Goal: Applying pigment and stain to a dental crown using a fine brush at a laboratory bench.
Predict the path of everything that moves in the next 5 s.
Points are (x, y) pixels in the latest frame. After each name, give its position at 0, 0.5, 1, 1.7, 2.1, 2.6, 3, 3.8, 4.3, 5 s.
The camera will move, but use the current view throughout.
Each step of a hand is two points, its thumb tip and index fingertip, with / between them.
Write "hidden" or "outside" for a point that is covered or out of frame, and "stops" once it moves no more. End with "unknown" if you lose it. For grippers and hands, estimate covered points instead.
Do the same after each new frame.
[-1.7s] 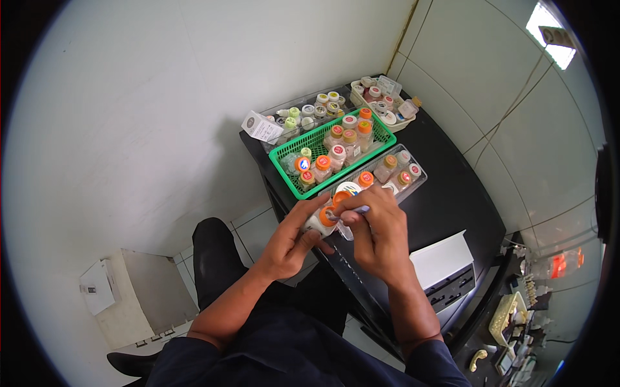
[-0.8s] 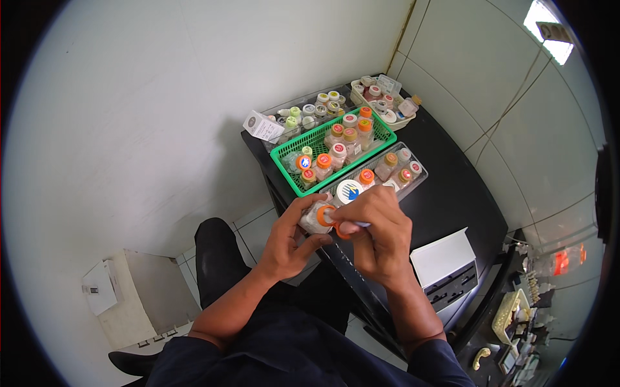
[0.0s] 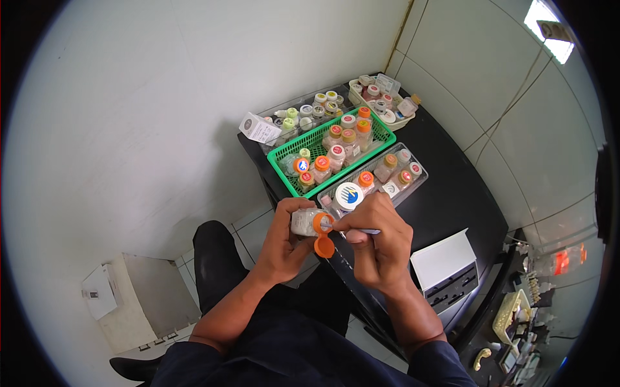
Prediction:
blue-grey plastic spatula: (353, 230) (339, 232) (331, 244) (333, 238) (344, 230) (335, 238) (345, 241) (339, 232) (339, 225) (347, 232)
left hand: (317, 236)/(308, 202) (332, 242)/(304, 210) (326, 236)/(297, 209) (327, 237)/(300, 207) (327, 238)/(313, 210) (330, 240)/(308, 212) (331, 245)/(319, 212) (325, 238)/(309, 207) (324, 245)/(321, 209) (333, 245)/(307, 211)
right hand: (334, 225)/(336, 222) (331, 234)/(330, 229) (328, 241)/(325, 234) (328, 244)/(326, 238) (334, 232)/(329, 224) (326, 238)/(323, 234) (332, 237)/(330, 230) (335, 234)/(326, 228) (344, 235)/(334, 230) (340, 239)/(332, 231)

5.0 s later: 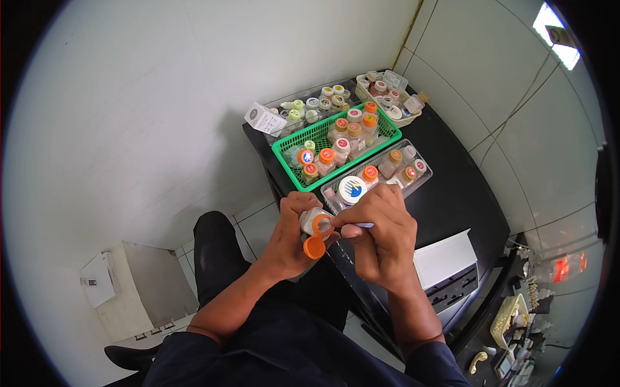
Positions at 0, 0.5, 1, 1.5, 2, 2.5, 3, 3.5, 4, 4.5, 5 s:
blue-grey plastic spatula: (351, 225) (342, 227) (336, 227) (341, 229) (337, 223) (349, 224) (343, 235) (337, 236) (337, 234) (347, 229) (336, 234)
left hand: (336, 239)/(311, 204) (335, 240)/(323, 202) (332, 230)/(308, 201) (334, 236)/(310, 202) (334, 234)/(304, 201) (331, 236)/(323, 198) (337, 239)/(307, 206) (333, 243)/(316, 206) (334, 239)/(308, 208) (329, 233)/(320, 197) (332, 242)/(307, 205)
right hand: (343, 232)/(335, 224) (338, 228)/(329, 221) (332, 231)/(326, 224) (341, 229)/(330, 225) (339, 231)/(330, 227) (339, 226)/(333, 220) (335, 232)/(331, 229) (335, 238)/(326, 233) (333, 233)/(326, 229) (340, 235)/(335, 225) (331, 243)/(322, 234)

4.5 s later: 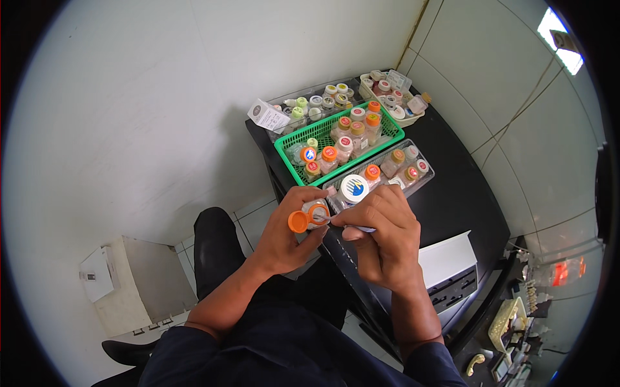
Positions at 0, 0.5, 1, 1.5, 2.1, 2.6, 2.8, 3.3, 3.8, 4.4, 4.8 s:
left hand: (331, 230)/(323, 195) (334, 240)/(309, 202) (327, 229)/(307, 192) (328, 236)/(324, 193) (339, 235)/(317, 195) (337, 237)/(321, 196) (334, 234)/(310, 200) (328, 231)/(313, 200) (333, 229)/(320, 197) (337, 231)/(310, 201) (328, 228)/(322, 193)
right hand: (341, 232)/(338, 222) (333, 240)/(324, 231) (339, 236)/(333, 227) (337, 228)/(331, 220) (338, 234)/(328, 224) (336, 231)/(334, 222) (333, 229)/(331, 224) (335, 225)/(330, 220) (335, 225)/(331, 218) (337, 227)/(330, 222) (342, 214)/(341, 210)

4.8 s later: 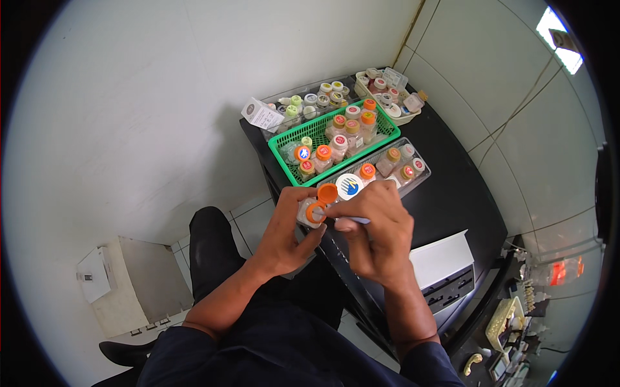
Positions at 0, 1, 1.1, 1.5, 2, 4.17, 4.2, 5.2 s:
clear powder bottle with orange flip cap: (311, 213) (302, 213) (296, 210) (297, 210) (375, 190) (383, 196) stops
blue-grey plastic spatula: (345, 218) (377, 181) (391, 176) (446, 169) (485, 174) (458, 178) (454, 179) (375, 196)
clear powder bottle with tan flip cap: (388, 161) (388, 161) (388, 161) (388, 161) (388, 161) (333, 178) (327, 181) (311, 220)
left hand: (323, 227)/(316, 192) (324, 222)/(302, 189) (320, 218)/(296, 182) (315, 213)/(305, 186) (380, 195)/(385, 174) (316, 160)/(331, 145) (311, 164)/(329, 149) (315, 213)/(327, 189)
right hand: (336, 214)/(334, 210) (401, 171)/(381, 169) (420, 166)/(398, 164) (482, 166)/(458, 159) (520, 181)/(500, 168) (492, 175)/(468, 169) (487, 175)/(462, 170) (391, 195)/(377, 190)

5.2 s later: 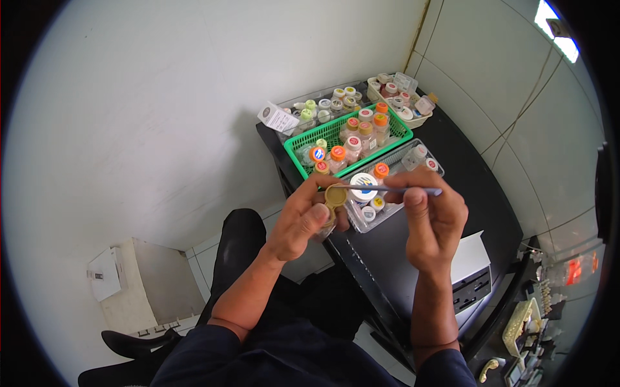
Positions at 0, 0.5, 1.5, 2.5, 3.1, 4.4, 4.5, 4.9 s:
blue-grey plastic spatula: (387, 189) (399, 221) (369, 222) (364, 220) (362, 228) (369, 218) (367, 221) (366, 225)
clear powder bottle with tan flip cap: (325, 217) (329, 207) (331, 209) (321, 196) (318, 202) (322, 211) stops
left hand: (329, 209)/(341, 189) (337, 221)/(322, 166) (342, 214)/(337, 183) (335, 220)/(318, 171) (324, 211)/(315, 181) (339, 224)/(330, 185) (342, 222)/(326, 184) (344, 221)/(342, 180)
right hand: (403, 186)/(390, 184) (408, 227)/(402, 213) (362, 226)/(359, 214) (350, 223)/(349, 209) (350, 223)/(348, 215) stops

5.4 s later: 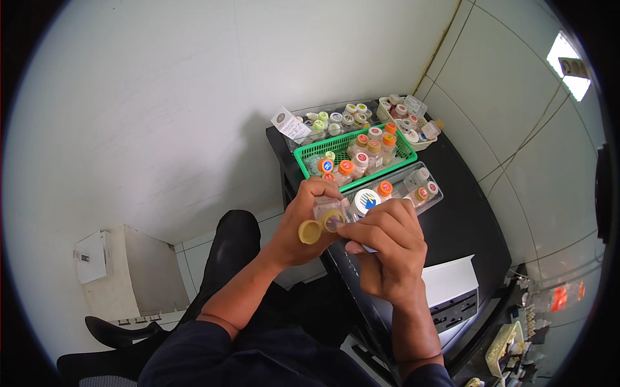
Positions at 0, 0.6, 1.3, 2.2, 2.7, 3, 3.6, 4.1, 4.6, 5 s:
blue-grey plastic spatula: (355, 239) (357, 243) (358, 233) (356, 232) (384, 206) (518, 202) (558, 234) (556, 230) (550, 223) (545, 218)
clear powder bottle with tan flip cap: (329, 215) (328, 213) (325, 212) (325, 209) (335, 204) (302, 189) (401, 163) (388, 176) (400, 183) (412, 189)
pink powder bottle with tan cap and red sticker: (418, 196) (418, 196) (418, 196) (418, 196) (418, 196) (418, 196) (418, 196) (418, 196) (419, 195) (435, 167)
left hand: (348, 229)/(333, 193) (341, 224)/(339, 188) (342, 221)/(335, 193) (333, 217)/(335, 193) (342, 235)/(343, 186) (297, 186)/(315, 175) (401, 171)/(404, 150) (395, 188)/(392, 171) (409, 193)/(407, 179) (411, 144)/(413, 138)
right hand: (348, 241)/(346, 231) (346, 246)/(344, 227) (342, 242)/(344, 226) (347, 237)/(346, 228) (397, 203)/(388, 199) (548, 230)/(537, 205) (570, 281)/(572, 248) (570, 276)/(573, 242) (569, 269)/(569, 234) (568, 262)/(567, 228)

